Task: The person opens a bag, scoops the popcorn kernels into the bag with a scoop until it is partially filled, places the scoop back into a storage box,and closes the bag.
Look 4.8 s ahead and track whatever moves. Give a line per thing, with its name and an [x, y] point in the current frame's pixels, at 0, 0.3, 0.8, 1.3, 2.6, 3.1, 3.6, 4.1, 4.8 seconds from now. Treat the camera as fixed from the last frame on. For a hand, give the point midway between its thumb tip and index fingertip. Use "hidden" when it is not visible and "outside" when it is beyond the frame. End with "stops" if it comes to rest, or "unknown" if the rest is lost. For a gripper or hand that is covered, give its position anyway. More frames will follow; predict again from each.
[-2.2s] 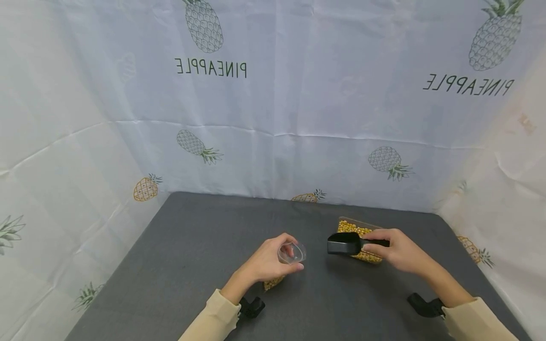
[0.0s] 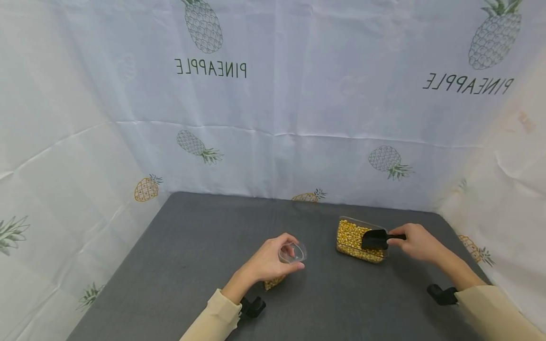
black plastic scoop: [379, 240] [375, 239] [371, 240] [367, 239] [368, 237] [370, 235] [370, 232] [362, 230] [351, 231]
right hand: [391, 241] [388, 243] [381, 243] [376, 243] [379, 243] [383, 241] [384, 237] [377, 234] [366, 235]

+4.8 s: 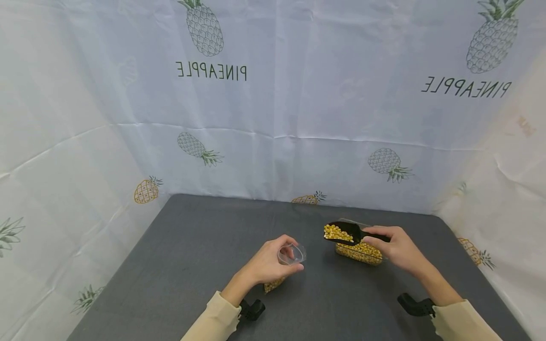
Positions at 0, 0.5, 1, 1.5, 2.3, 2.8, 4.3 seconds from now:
black plastic scoop: [351, 233] [343, 236] [334, 238] [325, 247] [319, 248] [318, 250] [312, 248]
right hand: [366, 237] [358, 239] [349, 242] [340, 249] [333, 249] [332, 251] [322, 250]

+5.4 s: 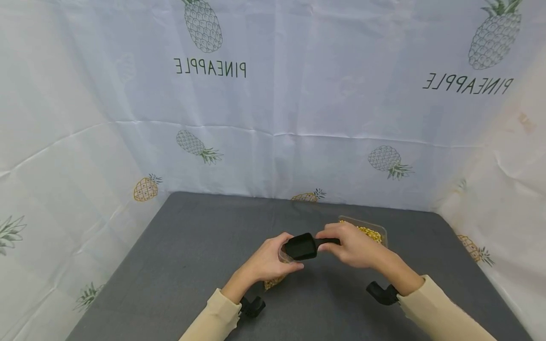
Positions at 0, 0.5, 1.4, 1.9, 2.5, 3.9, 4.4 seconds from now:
black plastic scoop: [305, 246] [318, 244] [344, 242] [362, 236] [377, 238] [365, 242] [363, 242]
right hand: [317, 249] [328, 246] [358, 242] [376, 240] [390, 242] [374, 248] [372, 248]

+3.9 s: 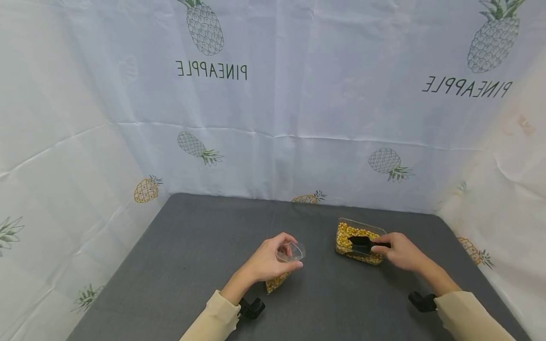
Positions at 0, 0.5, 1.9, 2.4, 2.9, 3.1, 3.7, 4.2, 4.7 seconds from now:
black plastic scoop: [365, 244] [363, 244] [366, 240] [360, 237] [351, 239] [346, 239] [336, 242] [326, 245] [319, 245]
right hand: [375, 250] [372, 250] [380, 245] [375, 241] [365, 241] [361, 242] [351, 243] [340, 246] [333, 246]

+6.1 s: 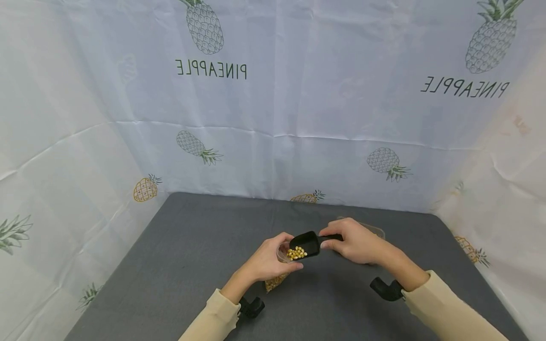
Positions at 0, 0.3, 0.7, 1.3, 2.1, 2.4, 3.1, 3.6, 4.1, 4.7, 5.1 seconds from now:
black plastic scoop: [311, 243] [312, 244] [318, 242] [338, 239] [371, 237] [374, 241] [373, 246] [371, 245] [366, 244] [371, 246] [371, 246]
clear zip bag with popcorn kernels: [281, 267] [281, 267] [281, 267] [282, 268] [282, 266] [281, 265] [280, 264] [278, 266] [277, 264] [281, 257] [283, 255]
left hand: [300, 257] [300, 257] [300, 256] [302, 259] [298, 256] [290, 242] [287, 245] [288, 246] [286, 243] [283, 236] [282, 235]
right hand: [320, 246] [321, 246] [330, 244] [351, 242] [384, 244] [387, 247] [384, 253] [386, 253] [368, 253] [327, 266] [304, 271]

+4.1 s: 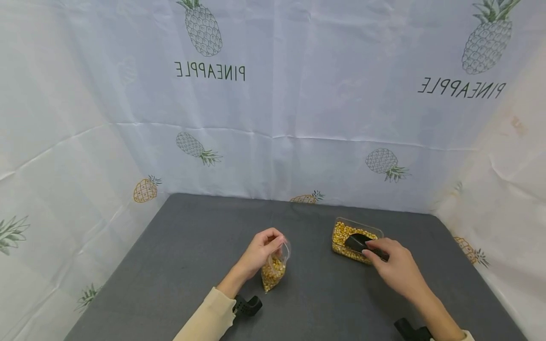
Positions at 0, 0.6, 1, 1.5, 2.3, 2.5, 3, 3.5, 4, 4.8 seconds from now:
clear zip bag with popcorn kernels: [275, 264] [280, 257] [281, 255] [283, 255] [290, 256] [292, 255] [294, 259] stops
right hand: [366, 253] [325, 266] [302, 271] [298, 266] [311, 248] [313, 245] [315, 247] [312, 250] stops

